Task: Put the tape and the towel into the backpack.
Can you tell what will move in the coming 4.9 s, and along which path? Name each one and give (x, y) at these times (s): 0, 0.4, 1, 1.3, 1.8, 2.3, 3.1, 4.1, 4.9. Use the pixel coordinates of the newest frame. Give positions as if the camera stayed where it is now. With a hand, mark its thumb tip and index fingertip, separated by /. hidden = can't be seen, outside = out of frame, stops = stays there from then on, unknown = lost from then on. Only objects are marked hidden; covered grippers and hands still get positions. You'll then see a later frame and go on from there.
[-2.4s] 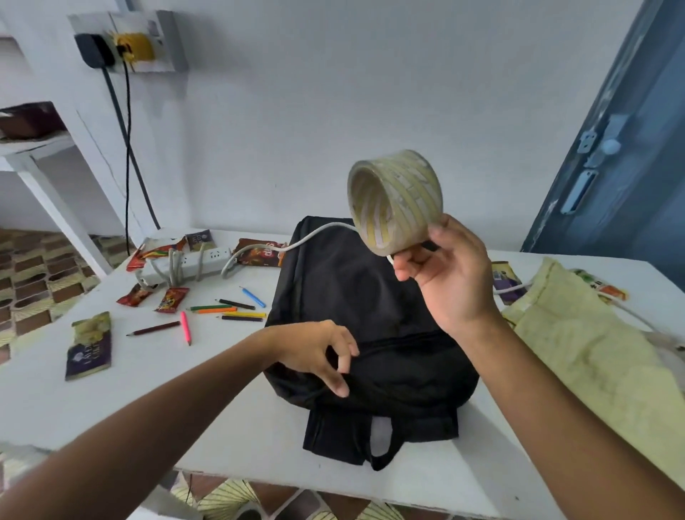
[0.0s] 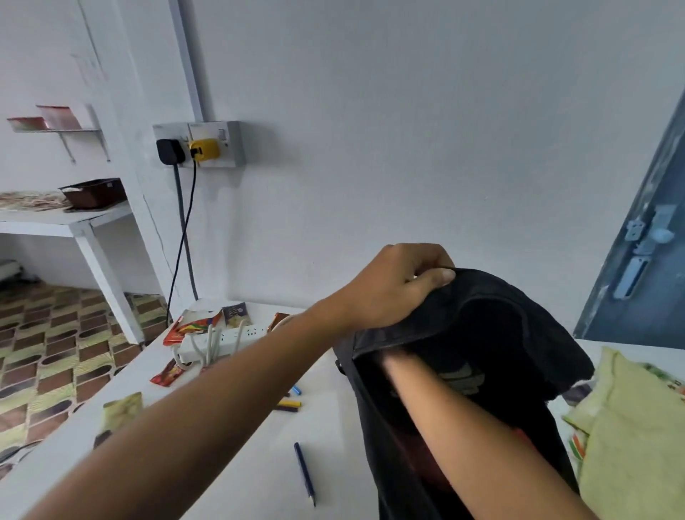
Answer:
black backpack: (466, 391) (443, 359) (458, 417) (471, 473) (469, 464) (467, 449) (467, 457) stops
yellow striped towel: (637, 434) (637, 434) (637, 434) (637, 434) (637, 434) (637, 434) (637, 434) outside (506, 303)
left hand: (443, 270)/(447, 282) (427, 262)/(428, 275) (413, 288)/(419, 300) (408, 322)/(412, 335) outside (417, 511)/outside (558, 502)/(563, 494) outside (448, 178)/(436, 157)

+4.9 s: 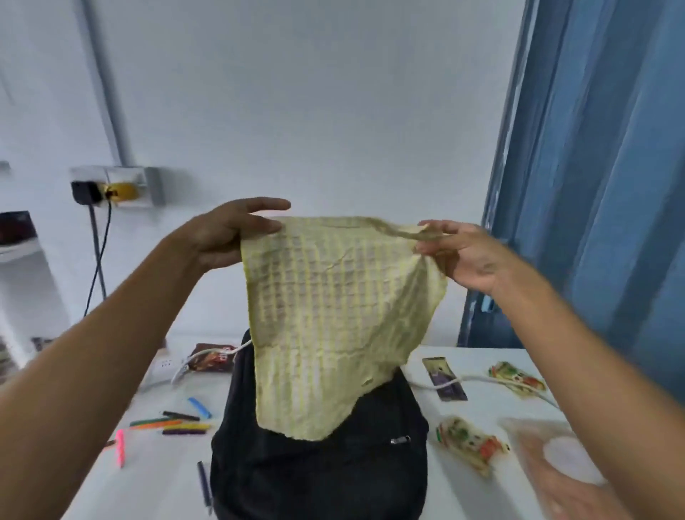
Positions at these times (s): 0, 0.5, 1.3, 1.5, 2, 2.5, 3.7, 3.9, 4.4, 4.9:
yellow striped towel: (332, 316) (314, 397) (312, 398) (310, 397) (321, 300) (334, 274) (344, 268) (345, 275) (334, 292) (340, 313)
left hand: (285, 228)/(291, 210) (242, 328)/(248, 311) (259, 408)/(235, 405) (251, 393)/(235, 394) (246, 254)/(249, 236) (257, 211)/(258, 212) (342, 178)/(335, 161) (306, 171)/(342, 210) (331, 252)/(335, 248) (325, 303)/(300, 264)
right hand: (418, 252)/(414, 226) (364, 321)/(363, 324) (368, 406)/(366, 369) (373, 380)/(367, 343) (398, 259)/(394, 236) (416, 212)/(417, 215) (360, 156)/(369, 160) (370, 175)/(379, 178) (370, 229)/(361, 257) (362, 277)/(372, 265)

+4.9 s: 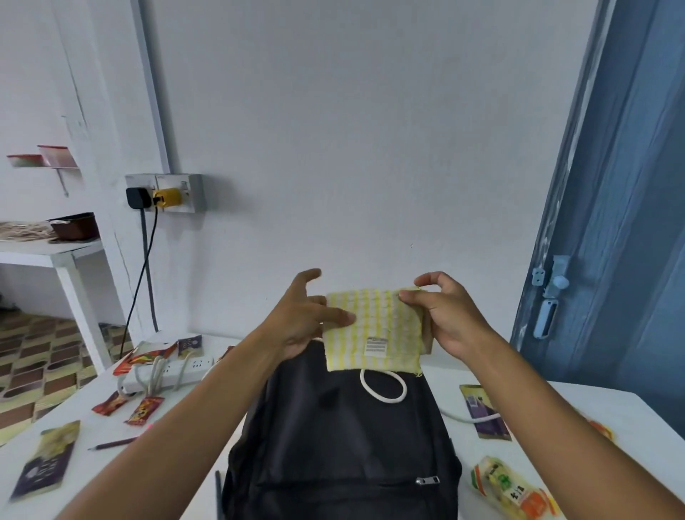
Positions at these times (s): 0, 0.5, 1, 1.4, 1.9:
black backpack: (342, 445) (342, 445) (342, 445) (342, 445) (320, 491)
yellow striped towel: (375, 330) (365, 337) (361, 357) (368, 395) (375, 433)
left hand: (354, 324)/(331, 279) (346, 323)/(332, 319) (331, 341)/(339, 339) (329, 458)/(317, 432) outside
right hand: (397, 297)/(409, 284) (384, 325)/(396, 324) (419, 317)/(365, 342) (378, 399)/(374, 375) (388, 437)/(366, 403)

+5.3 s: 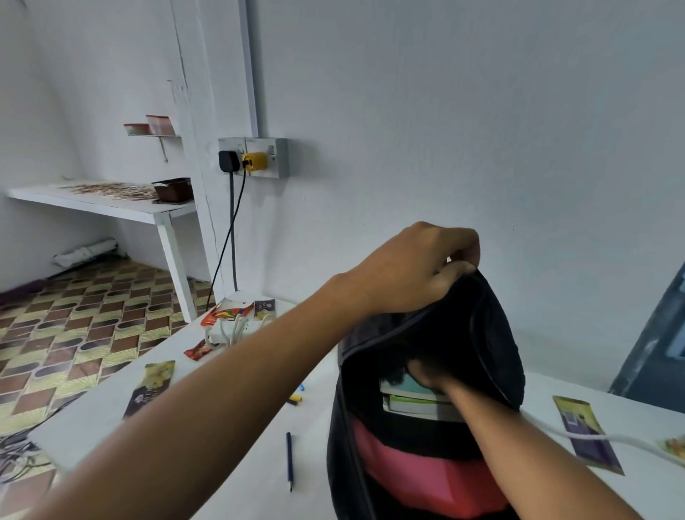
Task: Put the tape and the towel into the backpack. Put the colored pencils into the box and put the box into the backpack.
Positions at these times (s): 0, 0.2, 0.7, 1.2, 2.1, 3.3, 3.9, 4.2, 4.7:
black backpack: (428, 402) (426, 410) (441, 490) (437, 464) (308, 366) stops
red colored pencil box: (227, 311) (227, 311) (227, 311) (227, 311) (227, 311) (239, 285) (218, 324) (199, 393) (201, 405)
left hand: (462, 261)/(464, 266) (457, 265)/(459, 272) (435, 364)/(444, 364) outside (245, 351)/(251, 349) (223, 296)/(222, 286) (204, 353)/(203, 324) (185, 438)/(193, 357) (188, 444)/(197, 402)
right hand: (403, 357)/(388, 363) (391, 367)/(395, 372) (442, 483)/(391, 460) (386, 417)/(377, 383) (268, 341)/(271, 336) (250, 283)/(264, 273) (208, 341)/(234, 301) (188, 434)/(215, 368) (242, 399)/(239, 388)

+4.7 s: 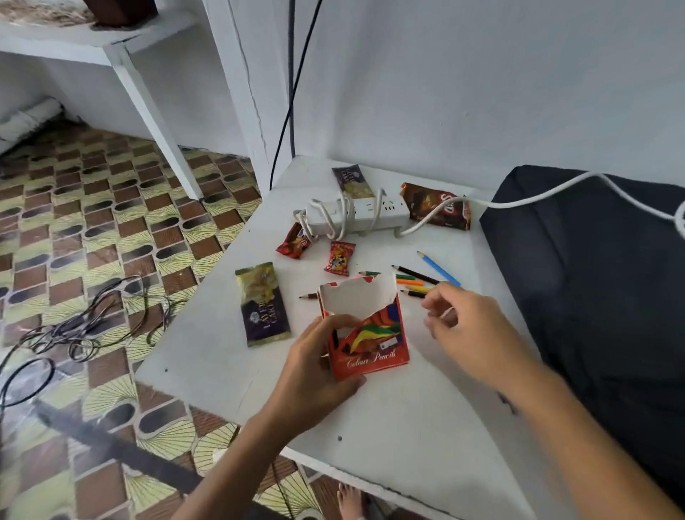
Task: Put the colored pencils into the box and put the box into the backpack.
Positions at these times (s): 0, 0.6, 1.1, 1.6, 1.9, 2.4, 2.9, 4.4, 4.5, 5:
red colored pencil box: (364, 326) (381, 317) (377, 313) (381, 309) (383, 309) (383, 309) (367, 249) (337, 233) (336, 241) (327, 281)
dark blue pencil: (506, 403) (461, 354) (428, 245) (426, 257) (415, 249) (410, 262) (404, 220) (373, 218) (374, 221) (364, 259)
left hand: (367, 375)/(362, 325) (385, 363)/(383, 313) (381, 360)/(378, 309) (385, 351)/(382, 303) (386, 348)/(382, 300) (384, 349)/(380, 301) (352, 289)/(359, 243) (312, 208)/(331, 216) (312, 212)/(328, 218) (313, 250)/(323, 266)
right hand: (421, 315)/(416, 302) (447, 315)/(440, 318) (411, 267)/(403, 273) (413, 267)/(409, 262) (407, 251)/(400, 248) (408, 250)/(408, 233) (401, 210)/(404, 203) (375, 206)/(369, 191) (373, 203)/(372, 190) (361, 236)/(366, 231)

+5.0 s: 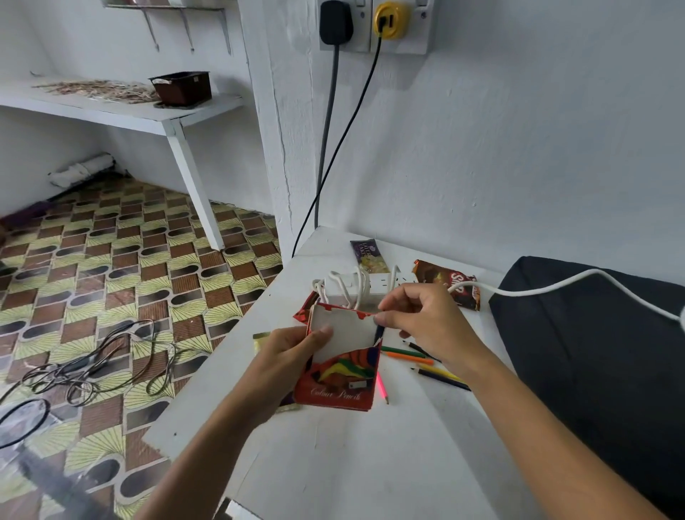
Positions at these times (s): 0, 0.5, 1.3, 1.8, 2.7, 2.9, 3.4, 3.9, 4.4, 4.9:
red colored pencil box: (340, 357) (339, 369) (342, 374) (318, 363) (330, 366) (333, 366) (323, 367) (320, 370) (318, 372) (319, 383)
dark blue pencil: (377, 339) (377, 348) (373, 367) (347, 350) (361, 349) (364, 351) hidden hidden hidden hidden
pink pencil: (382, 388) (382, 388) (382, 388) (378, 371) (355, 318) (353, 329) (350, 339) (346, 343) (342, 345) (341, 347)
left hand: (330, 328)/(338, 341) (321, 330)/(335, 339) (327, 335)/(336, 344) (301, 331)/(309, 336) (317, 331)/(324, 339) (320, 333)/(328, 340) (305, 328)/(318, 341) (302, 333)/(313, 340) (298, 330)/(312, 343) (321, 358)/(317, 355)
right hand: (374, 315)/(379, 312) (370, 327)/(374, 324) (364, 350)/(373, 320) (376, 386)/(373, 371) (366, 296)/(356, 299) (360, 307)/(357, 301) (352, 323)/(357, 320) (343, 330)/(348, 324) (341, 331)/(345, 330) (341, 335)/(347, 334)

